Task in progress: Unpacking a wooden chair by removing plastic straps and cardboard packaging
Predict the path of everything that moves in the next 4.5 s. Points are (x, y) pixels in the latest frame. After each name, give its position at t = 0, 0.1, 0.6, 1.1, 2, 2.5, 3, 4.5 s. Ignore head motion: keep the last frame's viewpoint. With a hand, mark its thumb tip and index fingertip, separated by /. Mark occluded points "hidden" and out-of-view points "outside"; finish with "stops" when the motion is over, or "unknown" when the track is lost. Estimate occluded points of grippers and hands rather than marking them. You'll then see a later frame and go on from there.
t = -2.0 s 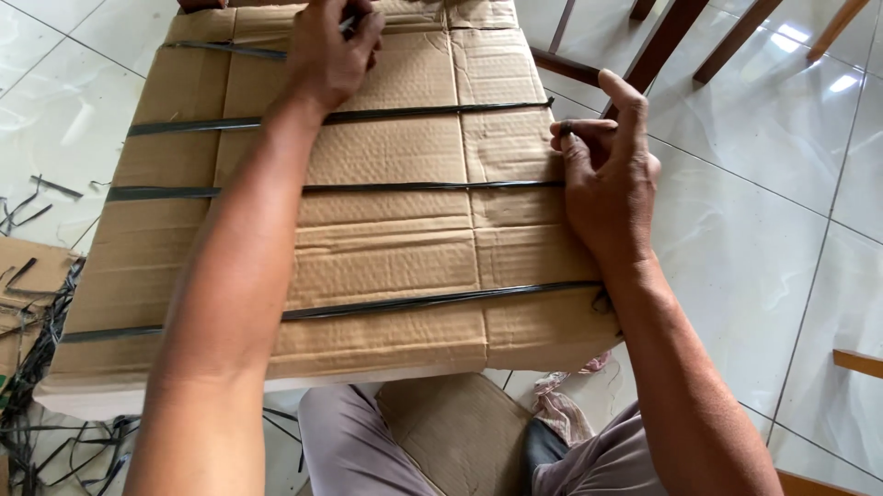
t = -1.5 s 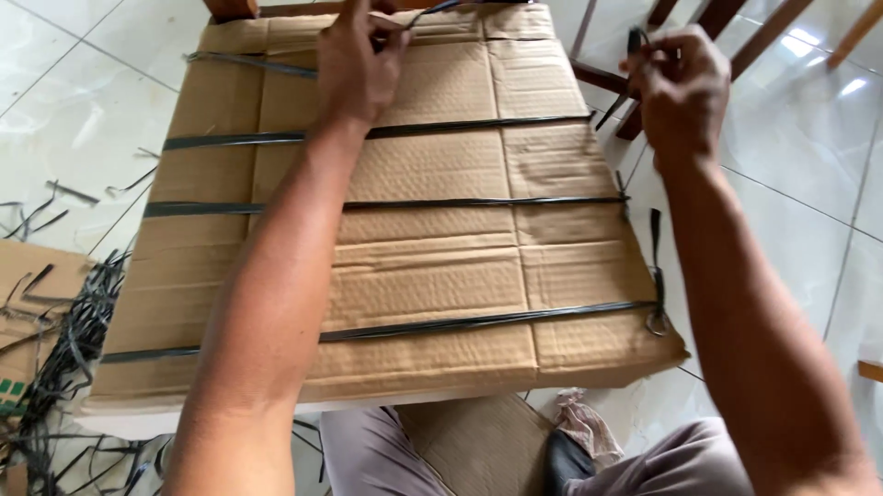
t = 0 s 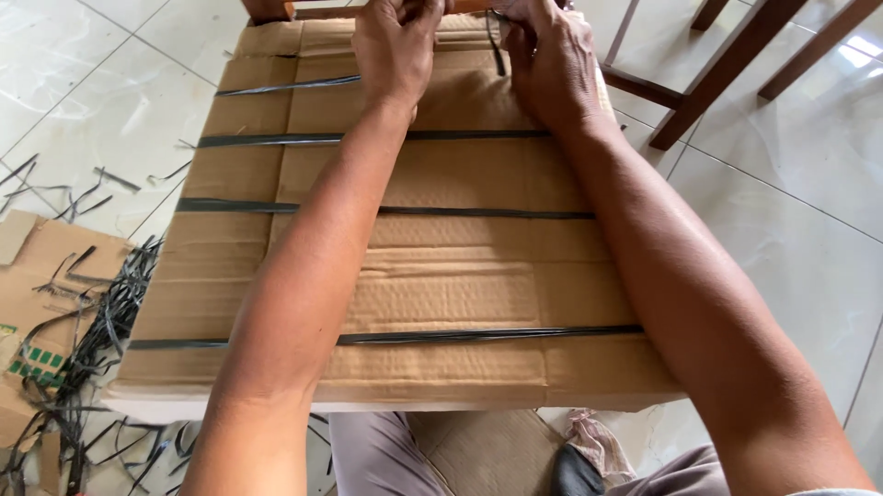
long black plastic strap: (345, 80) (354, 76) (408, 53) (415, 46) (419, 55) (422, 44) (426, 47) (423, 54)
left hand: outside/(440, 6) (459, 0)/(458, 8) outside (566, 14)/(571, 17) (578, 10)/(576, 18) (571, 19)/outside (571, 4)/outside (594, 6)/(590, 6)
right hand: (521, 34)/(514, 20) (535, 12)/(530, 7) outside outside outside (596, 19)/(600, 19) (586, 12)/(599, 30) (616, 8)/(622, 18)

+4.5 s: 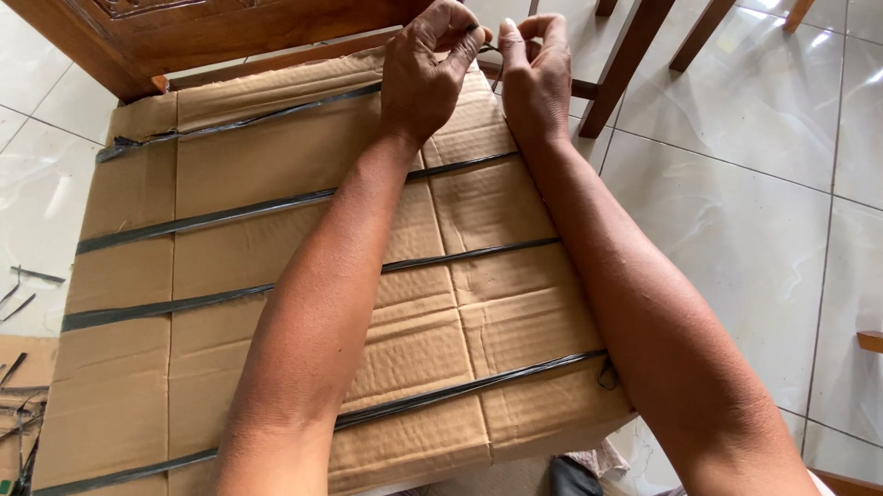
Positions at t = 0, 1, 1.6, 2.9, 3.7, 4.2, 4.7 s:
long black plastic strap: (315, 103) (319, 112) (315, 114) (323, 118) (325, 119) (322, 121) (318, 121)
left hand: (483, 34)/(480, 35) (438, 15)/(449, 24) (484, 26)/(496, 21) (483, 39)/(484, 52) (484, 44)/(486, 57) (468, 21)/(482, 28) (480, 114)/(474, 88)
right hand: (508, 28)/(517, 37) (512, 85)/(512, 76) (506, 84)/(499, 93) (496, 79)/(488, 117) (502, 74)/(504, 76) (506, 80)/(506, 81) (505, 83)/(506, 88)

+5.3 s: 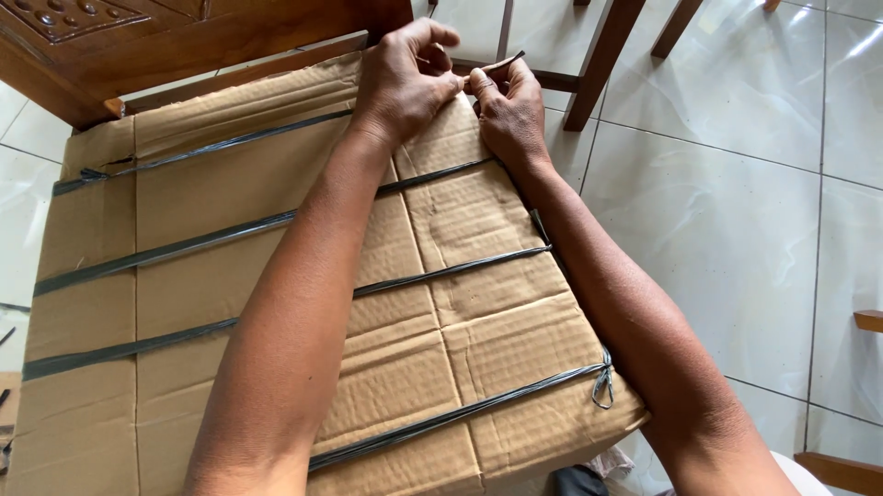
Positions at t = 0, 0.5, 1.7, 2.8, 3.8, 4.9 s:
left hand: (452, 83)/(458, 43) (455, 75)/(448, 80) (450, 70)/(443, 77) (441, 73)/(446, 71) (447, 77)/(443, 79) (450, 79)/(442, 80)
right hand: (474, 74)/(479, 81) (478, 71)/(483, 77) (464, 62)/(477, 58) (463, 64)/(464, 77) (461, 65)/(458, 81) (477, 80)/(472, 88)

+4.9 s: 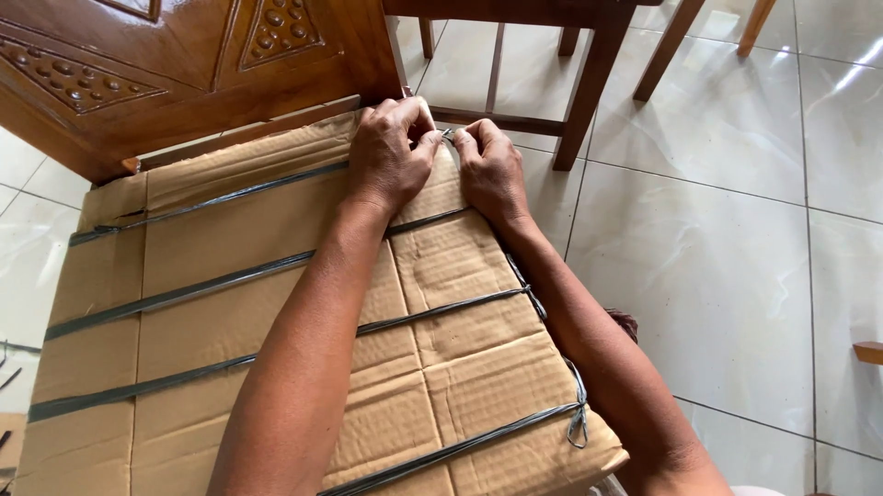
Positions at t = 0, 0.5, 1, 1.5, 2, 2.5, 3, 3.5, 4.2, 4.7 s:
long black plastic strap: (269, 183) (260, 186) (270, 189) (247, 206) (200, 250) stops
left hand: (434, 138)/(427, 139) (419, 130)/(418, 139) (424, 131)/(424, 138) (413, 141)/(409, 147) (235, 373)/(236, 345) outside/(306, 462) outside/(310, 483) outside outside outside
right hand: (459, 137)/(456, 144) (466, 144)/(473, 128) (486, 154)/(510, 116) (458, 235)/(463, 200) (468, 257)/(462, 229) (489, 349)/(508, 276) (490, 338)/(508, 277) outside/(399, 490) (416, 493)/(398, 468) outside

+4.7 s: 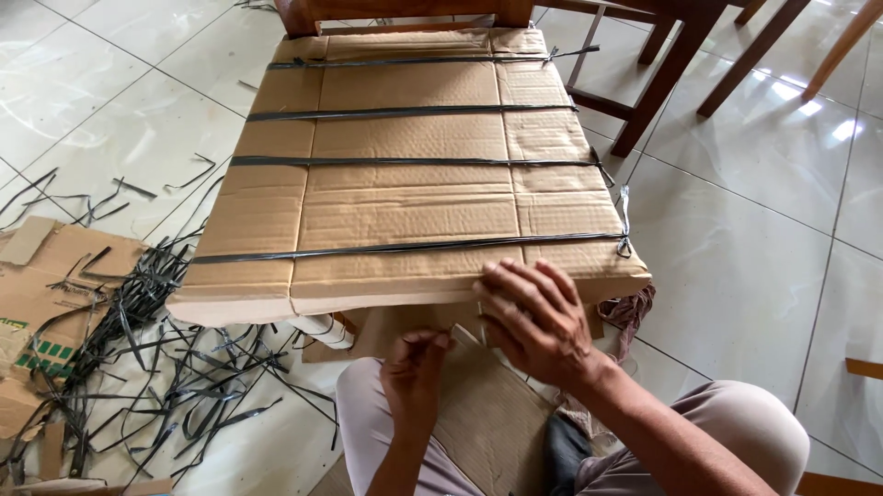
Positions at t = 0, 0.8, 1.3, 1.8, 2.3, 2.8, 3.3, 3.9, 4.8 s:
left hand: (442, 345)/(438, 337) (408, 386)/(384, 360) (341, 465)/(333, 446) (358, 494)/(346, 485) outside/(336, 493) outside outside outside outside
right hand: (480, 316)/(477, 288) (439, 355)/(432, 343) (440, 393)/(435, 391) (393, 393)/(386, 380) (330, 479)/(313, 475) outside outside outside (319, 412)/(308, 417)

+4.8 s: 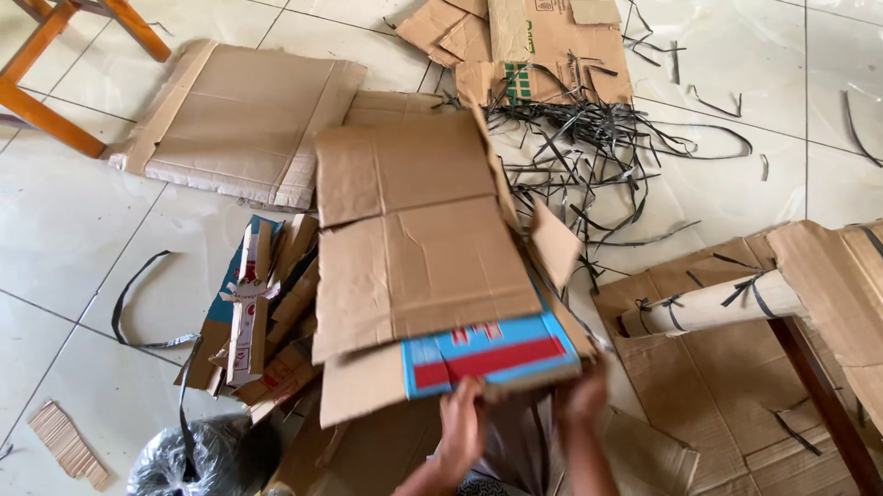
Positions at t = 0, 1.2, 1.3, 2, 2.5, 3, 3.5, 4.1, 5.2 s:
flattened cardboard box with blue and red print: (428, 269) (429, 276) (429, 275) (444, 282) (452, 277) (487, 308) (480, 306) (533, 292) outside
short black strap scrap: (533, 278) (551, 326) (545, 302) (660, 302) (660, 302) (660, 302) (660, 302) (660, 302) hidden
left hand: (479, 385)/(494, 400) (355, 306)/(329, 313) (346, 302)/(312, 304) (372, 314)/(333, 303) (357, 322)/(330, 294) (386, 318)/(367, 296) (379, 320)/(364, 295) (418, 300)/(401, 268) outside
right hand: (601, 357)/(585, 343) (592, 329)/(586, 325) (565, 309)/(556, 316) (582, 329)/(581, 323) (579, 363)/(583, 336) (595, 333)/(609, 321) (566, 319)/(589, 281) (609, 360)/(613, 342) outside

